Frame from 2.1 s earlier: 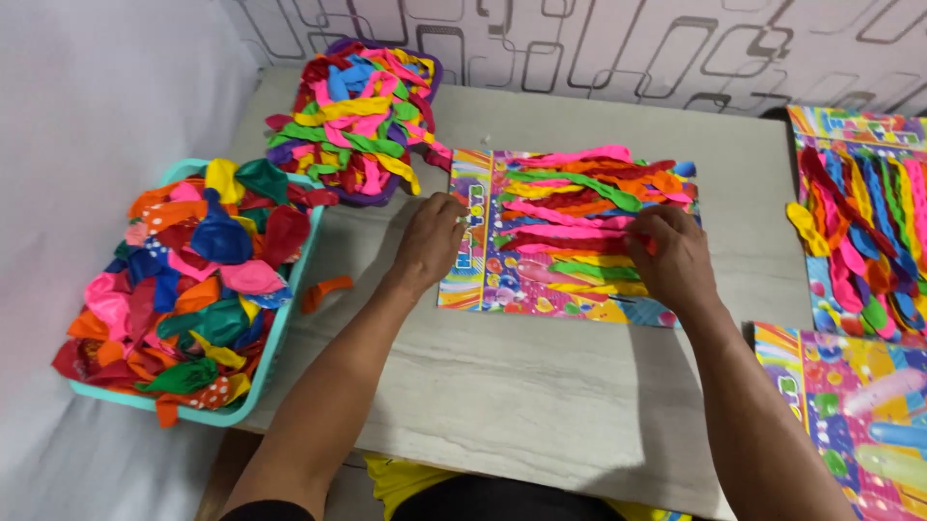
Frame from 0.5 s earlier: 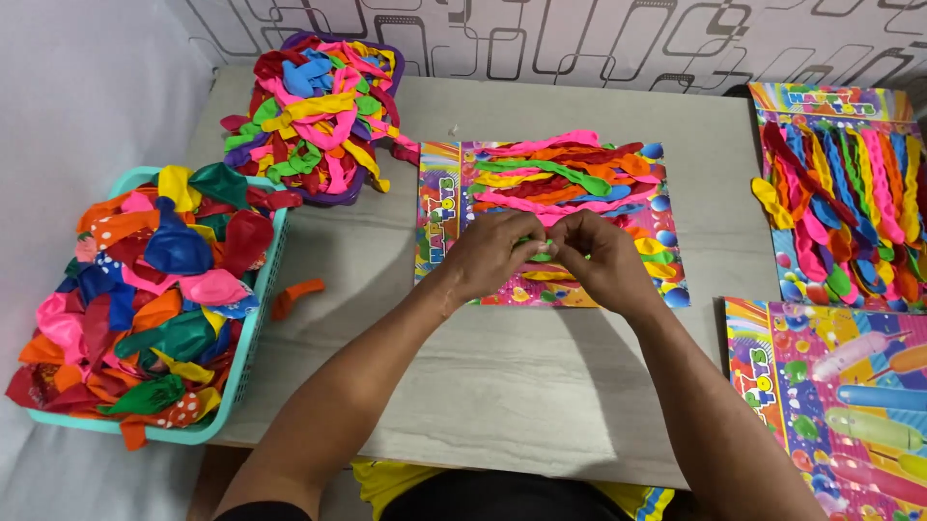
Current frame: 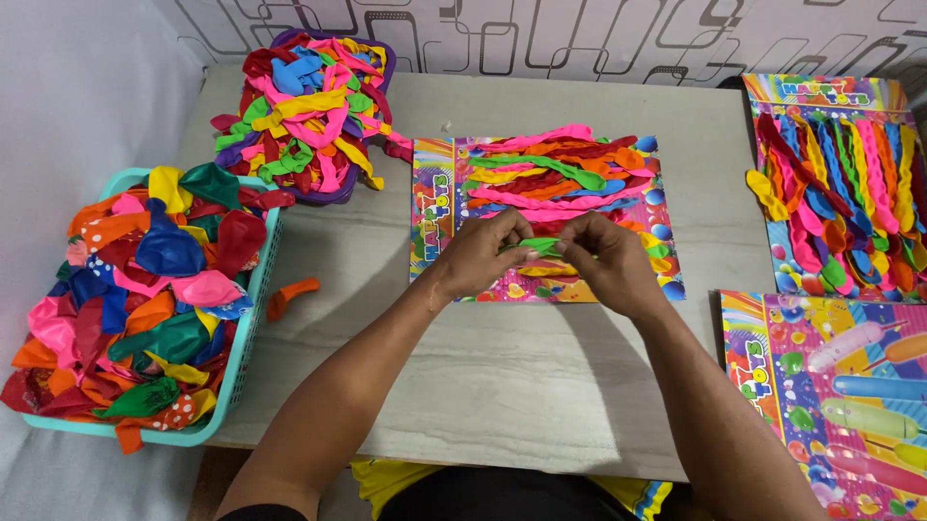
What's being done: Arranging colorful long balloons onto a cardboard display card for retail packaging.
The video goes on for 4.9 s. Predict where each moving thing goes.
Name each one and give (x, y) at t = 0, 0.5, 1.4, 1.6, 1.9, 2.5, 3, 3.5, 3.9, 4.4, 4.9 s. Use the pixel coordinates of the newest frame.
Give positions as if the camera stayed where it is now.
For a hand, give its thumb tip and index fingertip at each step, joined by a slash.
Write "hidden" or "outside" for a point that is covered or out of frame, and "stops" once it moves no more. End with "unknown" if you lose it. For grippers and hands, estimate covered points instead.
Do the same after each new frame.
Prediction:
green long balloon: (542, 247) (585, 261) (524, 283) (525, 279) (530, 276) hidden hidden hidden hidden hidden hidden
left hand: (530, 250)/(529, 240) (500, 272)/(506, 264) (502, 300)/(514, 273) (499, 303)/(507, 264) (498, 299)/(514, 272) (500, 286)/(509, 269) (510, 289)/(510, 270) (512, 292)/(513, 269) (518, 291)/(518, 284) (516, 286)/(521, 289) (524, 296)/(518, 286)
right hand: (560, 250)/(560, 243) (663, 260)/(663, 252) (515, 291)/(516, 283) (516, 286)/(518, 281) (531, 275)/(532, 273) (525, 280)/(529, 277) (524, 280)/(526, 286) (524, 288)/(524, 274) (527, 290)/(528, 274) (533, 286)/(532, 284) (530, 291)/(528, 284)

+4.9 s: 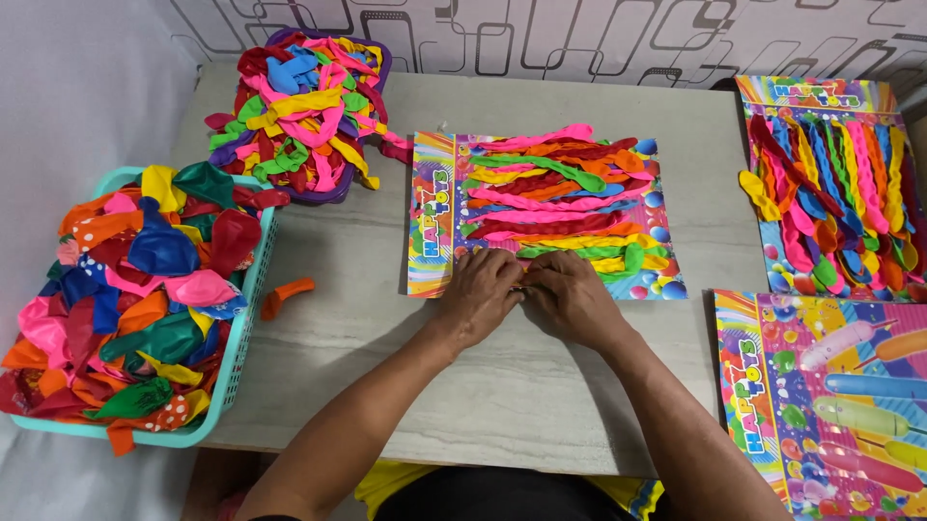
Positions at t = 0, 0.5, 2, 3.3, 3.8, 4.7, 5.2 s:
green long balloon: hidden hidden (591, 282) (559, 289) stops
yellow long balloon: (301, 103) (301, 103) (301, 103) (301, 103) (301, 103) (327, 106) (389, 130)
left hand: (520, 296)/(514, 286) (518, 286)/(517, 280) (512, 298)/(521, 286) (507, 292)/(515, 266) (369, 204)/(364, 178) (331, 112)/(318, 100) (368, 109)/(390, 88)
right hand: (526, 290)/(524, 284) (525, 289)/(525, 283) (663, 274)/(670, 267) (597, 260)/(605, 222) (602, 220)/(593, 193) (546, 239)/(537, 221) (552, 225)/(539, 206)

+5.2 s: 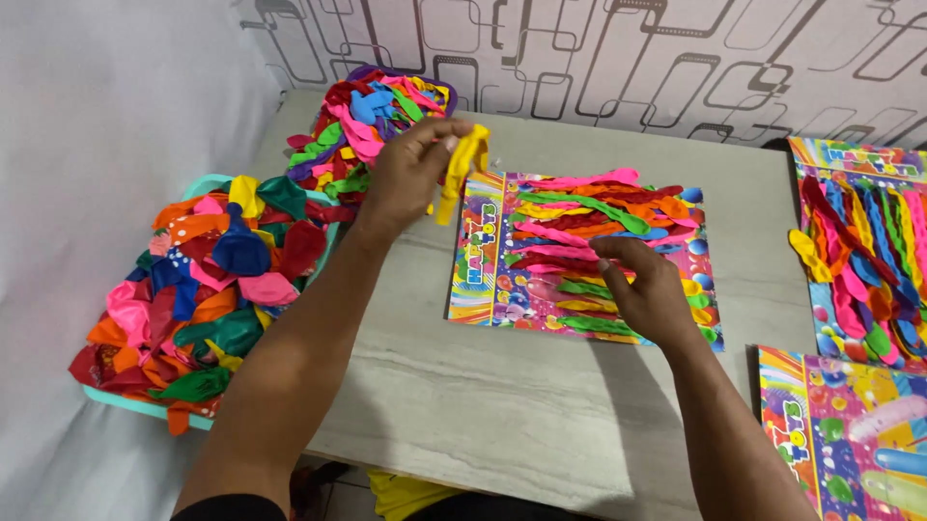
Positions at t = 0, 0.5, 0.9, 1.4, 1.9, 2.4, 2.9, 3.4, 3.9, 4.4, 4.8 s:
yellow long balloon: (462, 162) (557, 263) (589, 267) (604, 291) (643, 300) stops
left hand: (448, 142)/(469, 125) (562, 247)/(580, 239) (523, 271)/(529, 268) (546, 291)/(551, 280) (515, 283)/(516, 274) (524, 294)/(527, 290) (527, 302)/(527, 291) (530, 294)/(533, 278) stops
right hand: (602, 262)/(591, 243) (567, 266)/(564, 230) (646, 275)/(625, 257) (659, 302)/(652, 260) (543, 302)/(543, 282) (563, 281)/(560, 277) (566, 283)/(561, 279) (563, 284)/(558, 280) (564, 281)/(559, 275) (557, 291)/(554, 285) (556, 281)/(555, 277)

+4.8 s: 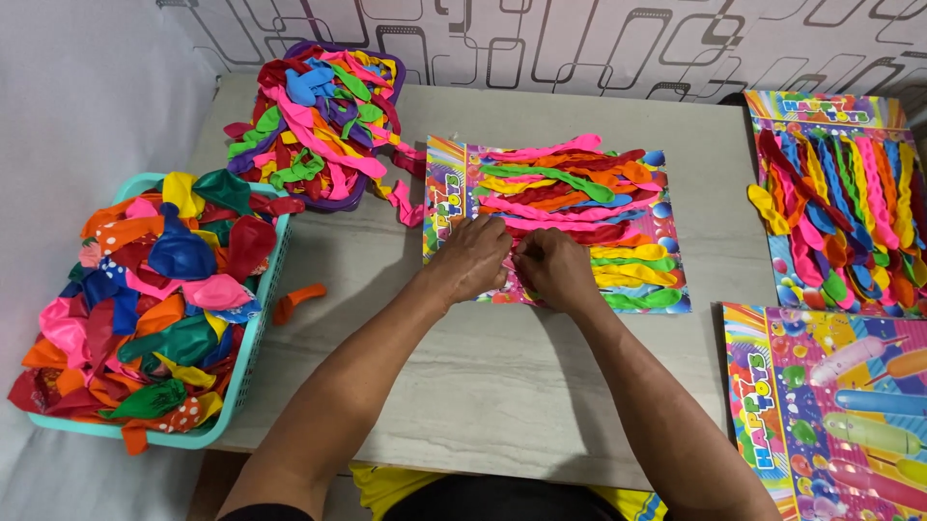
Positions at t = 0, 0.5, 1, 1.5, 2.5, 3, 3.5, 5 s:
yellow long balloon: (613, 271) (607, 272) (609, 267) (610, 269) (578, 265) (593, 253) stops
right hand: (521, 258)/(520, 254) (525, 269)/(518, 265) (530, 262)/(523, 253) (524, 258)/(519, 255) (630, 271)/(640, 264) (663, 247)/(664, 236) (666, 234)/(655, 228) (665, 249)/(667, 239)

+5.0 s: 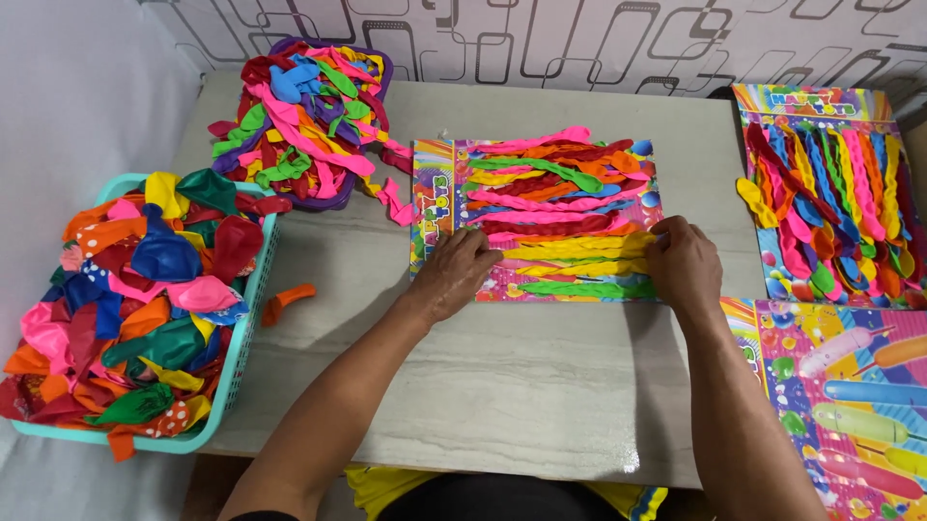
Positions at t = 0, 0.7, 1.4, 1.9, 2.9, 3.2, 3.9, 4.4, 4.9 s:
pink long balloon: (395, 203) (395, 203) (430, 165) (513, 211) (578, 264) (548, 267) (611, 251) stops
left hand: (486, 266)/(498, 261) (387, 213)/(386, 208) (418, 167)/(424, 171) (500, 213)/(509, 211) (510, 271)/(513, 267) (509, 276)/(515, 258) (485, 272)/(484, 260) (491, 271)/(485, 259) (499, 268)/(493, 257)
right hand: (655, 243)/(656, 233) (630, 236)/(628, 228) (560, 229)/(556, 225) (526, 217)/(530, 196) (649, 252)/(660, 235) (535, 286)/(540, 256) (524, 268)/(522, 263) stops

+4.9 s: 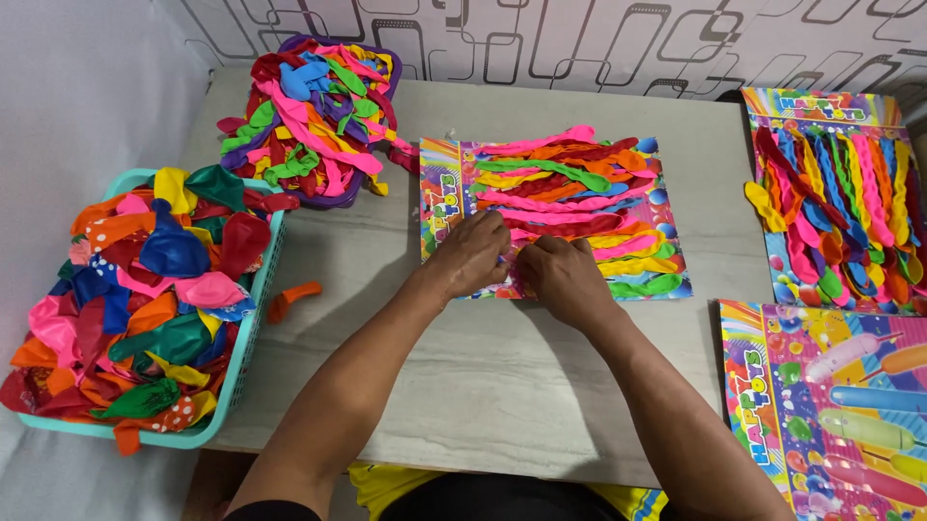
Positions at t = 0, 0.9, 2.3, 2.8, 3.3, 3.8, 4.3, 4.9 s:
pink long balloon: (614, 250) (604, 255) (567, 256) (578, 266) (578, 262) (552, 266) stops
left hand: (506, 267)/(500, 256) (499, 262)/(494, 255) (485, 265)/(481, 259) (483, 265)/(480, 260) (483, 267)/(479, 260) (486, 263)/(482, 258) (472, 277)/(474, 255) (404, 197)/(397, 182)
right hand: (526, 269)/(525, 267) (522, 270)/(515, 268) (639, 245)/(638, 239) (650, 277)/(654, 268) (660, 268)/(658, 257) (598, 264)/(609, 230) (588, 268)/(598, 226) (571, 247)/(571, 213)

